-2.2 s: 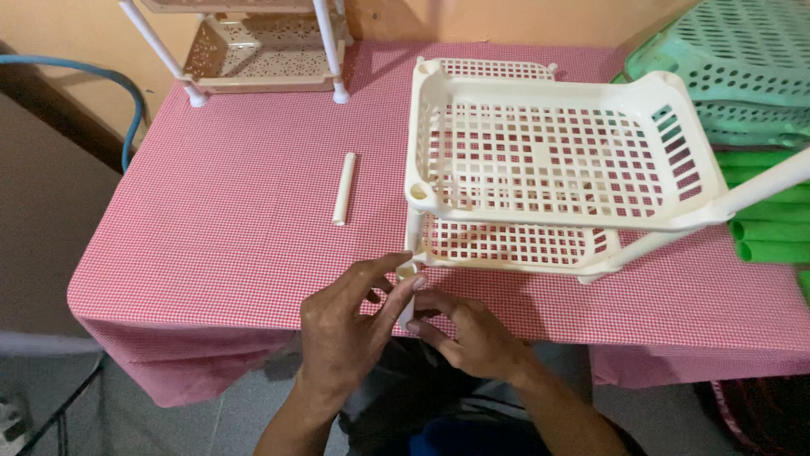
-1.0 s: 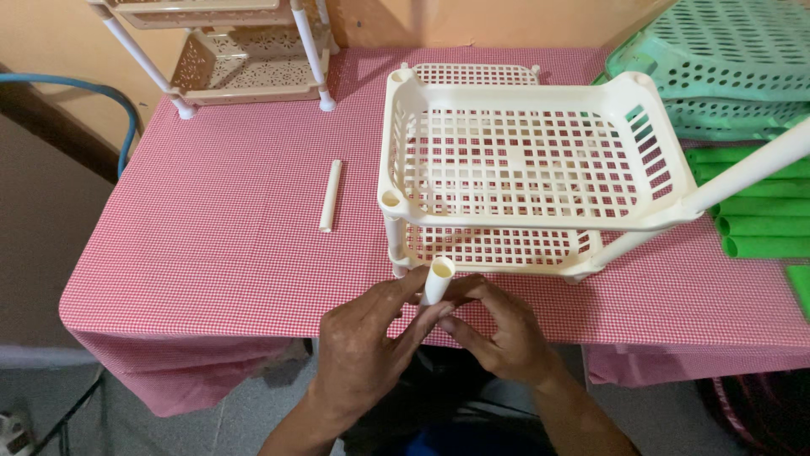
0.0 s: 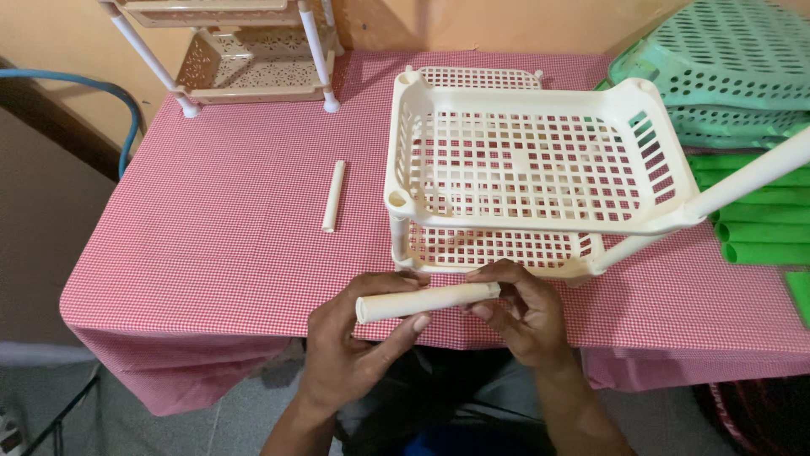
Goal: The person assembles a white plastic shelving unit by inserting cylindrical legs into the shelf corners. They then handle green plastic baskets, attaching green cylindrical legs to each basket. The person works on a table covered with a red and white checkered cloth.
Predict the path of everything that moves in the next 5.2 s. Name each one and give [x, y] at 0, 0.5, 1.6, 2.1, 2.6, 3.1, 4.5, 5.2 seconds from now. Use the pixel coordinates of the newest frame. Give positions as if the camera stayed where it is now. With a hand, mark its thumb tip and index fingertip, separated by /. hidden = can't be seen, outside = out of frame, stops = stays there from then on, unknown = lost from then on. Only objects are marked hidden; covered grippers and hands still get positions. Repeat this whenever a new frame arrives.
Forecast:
white plastic tube leg: [428, 300] [438, 294] [465, 302] [476, 299] [457, 297] [441, 308] [469, 327] [421, 316]
left hand: [423, 321]/[413, 286] [404, 311]/[402, 291] [348, 278]/[352, 297] [383, 279]/[383, 297] [418, 310]/[413, 294] [427, 324]/[430, 286] [453, 355]/[428, 357] [416, 327]/[392, 299]
right hand: [476, 306]/[474, 280] [492, 300]/[491, 275] [515, 271]/[493, 280] [528, 282]/[508, 283] [493, 302]/[486, 286] [462, 331]/[452, 304] [480, 335]/[480, 300] [456, 339]/[459, 311]

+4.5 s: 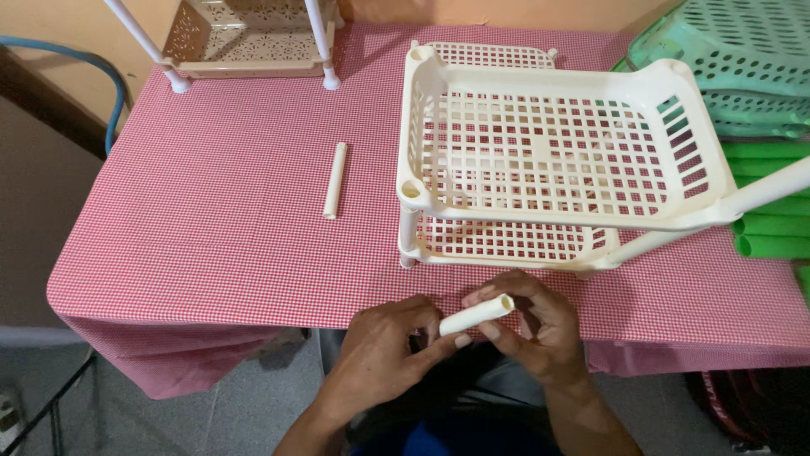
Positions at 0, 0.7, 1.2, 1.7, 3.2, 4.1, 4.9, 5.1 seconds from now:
white plastic tube leg: [476, 315] [428, 307] [438, 185] [429, 90] [429, 111] [427, 114] stops
white plastic shelving unit: [542, 166] [542, 166] [542, 166] [542, 166] [549, 153] stops
left hand: [459, 344]/[432, 345] [424, 317]/[399, 287] [434, 206]/[422, 154] [413, 170]/[410, 133] [433, 213]/[420, 164] [431, 209]/[386, 164] [428, 203]/[384, 158] [427, 212]/[386, 159]
right hand: [487, 325]/[489, 289] [463, 328]/[466, 300] [440, 236]/[442, 184] [426, 155]/[431, 106] [426, 179]/[436, 141] [428, 178]/[433, 147] [422, 180]/[431, 142] [429, 191]/[437, 142]

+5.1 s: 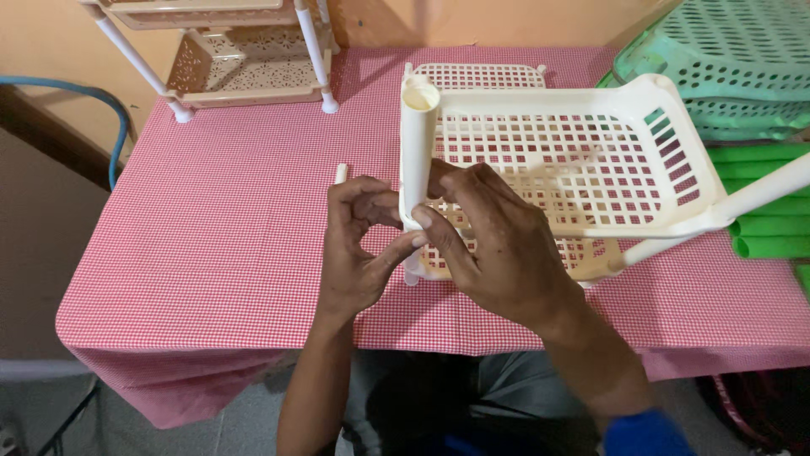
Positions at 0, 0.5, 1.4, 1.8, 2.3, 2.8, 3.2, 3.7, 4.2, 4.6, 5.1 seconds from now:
white plastic tube leg: [342, 174] [337, 196] [362, 293] [477, 298] [518, 302] [525, 303] [518, 305] [516, 309] [522, 303] [511, 309] [517, 339]
left hand: [423, 235]/[382, 186] [352, 217]/[321, 191] [350, 280]/[342, 274] [431, 300]/[424, 280] [463, 311]/[459, 287] [456, 316]/[455, 287] [446, 317]/[445, 289] [444, 318]/[442, 295] [451, 319]/[451, 294] [444, 318]/[441, 288] [503, 407]/[515, 363]
right hand: [424, 216]/[430, 170] [454, 247]/[453, 210] [464, 287]/[463, 271] [514, 315]/[516, 283] [557, 324]/[557, 296] [572, 320]/[572, 292] [568, 319]/[570, 297] [567, 322]/[567, 301] [569, 319]/[568, 292] [552, 332]/[554, 313] [548, 323]/[551, 287]

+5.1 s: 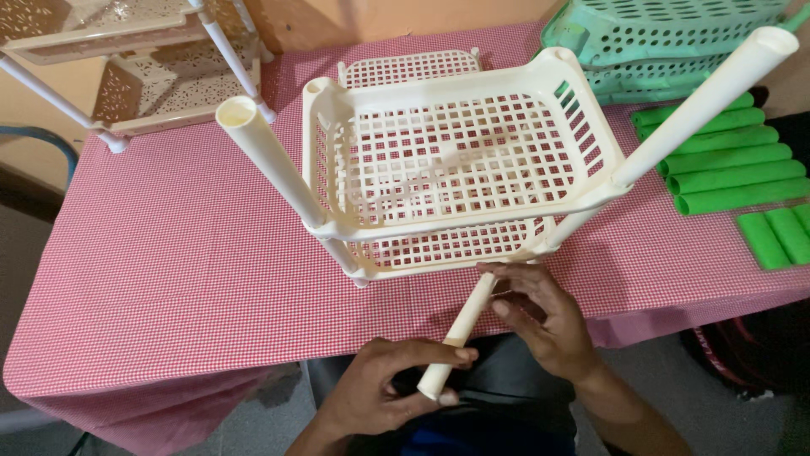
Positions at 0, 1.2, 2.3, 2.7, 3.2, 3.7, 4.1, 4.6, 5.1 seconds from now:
white plastic tube leg: [459, 333] [458, 346] [740, 137] outside outside outside outside outside outside
left hand: [455, 402]/[464, 356] [440, 366]/[439, 315] [565, 269]/[559, 230] [559, 290]/[540, 241] [562, 292]/[548, 245] [565, 295]/[553, 240] [569, 299]/[554, 243] [531, 228]/[531, 219] [524, 168]/[525, 160]
right hand: [501, 308]/[500, 273] [479, 368]/[469, 338] [716, 164]/[714, 135] [620, 4]/outside outside outside [595, 12]/[581, 12] [571, 30]/[561, 36] [559, 28]/[559, 18]

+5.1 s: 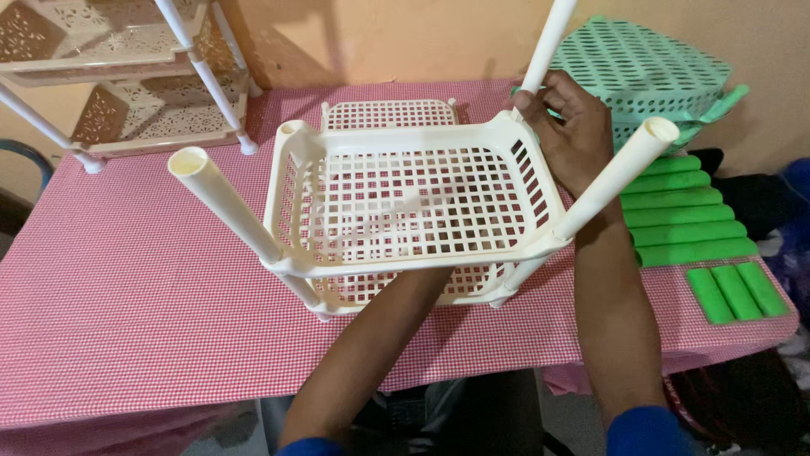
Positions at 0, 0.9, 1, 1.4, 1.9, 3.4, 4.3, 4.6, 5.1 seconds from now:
white plastic tube leg: [545, 48] [544, 58] [545, 59] [545, 61] [542, 60] [546, 67] [537, 81] stops
left hand: [492, 216]/[495, 208] [493, 213]/[495, 205] [493, 214]/[495, 205] [495, 212]/[497, 203] [498, 209]/[498, 202] [503, 212]/[502, 204] [473, 367]/[467, 304] [432, 336]/[421, 285] [400, 317]/[413, 294]
right hand: [518, 98]/[519, 88] [524, 106]/[511, 110] [524, 105]/[512, 110] [532, 107]/[514, 112] [523, 109]/[508, 119] [526, 113]/[511, 117] [526, 320]/[559, 281] [470, 319]/[500, 280] [454, 326]/[467, 284]

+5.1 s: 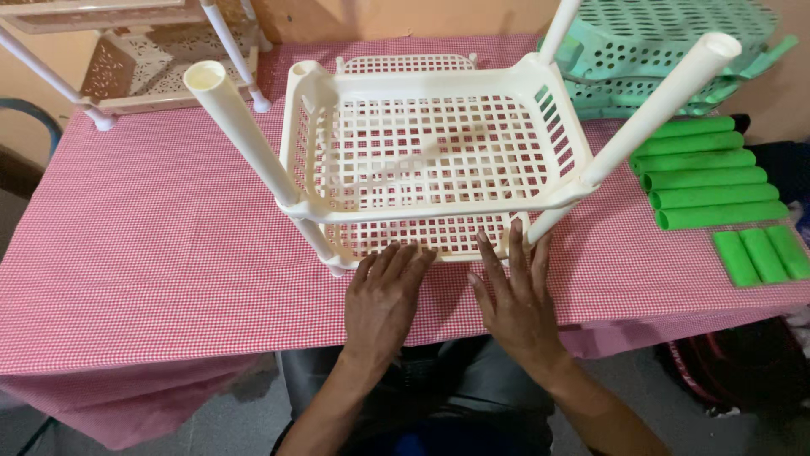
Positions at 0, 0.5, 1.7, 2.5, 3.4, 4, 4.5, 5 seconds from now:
white plastic tube leg: [249, 142] [86, 164] outside outside hidden hidden hidden hidden
white plastic tube leg: [562, 18] [454, 22] outside outside outside stops
white plastic shelving unit: [428, 162] [335, 172] [141, 159] [34, 132] [66, 134] stops
small white perforated tray: [408, 66] [408, 66] [408, 66] [408, 66] [408, 66] [397, 98] [407, 158] [405, 225]
left hand: [412, 270]/[426, 247] [351, 281]/[355, 258] [190, 274]/[193, 260] [107, 251]/[113, 235] [394, 206]/[374, 149] [357, 152]/[363, 109] [358, 218]/[368, 174] [356, 285]/[364, 237]
right hand: [467, 282]/[482, 238] [405, 302]/[412, 250] [297, 297]/[304, 283] [238, 255]/[228, 247] [423, 200]/[449, 136] [449, 146]/[447, 101] [468, 216]/[462, 168] [463, 289]/[482, 224]

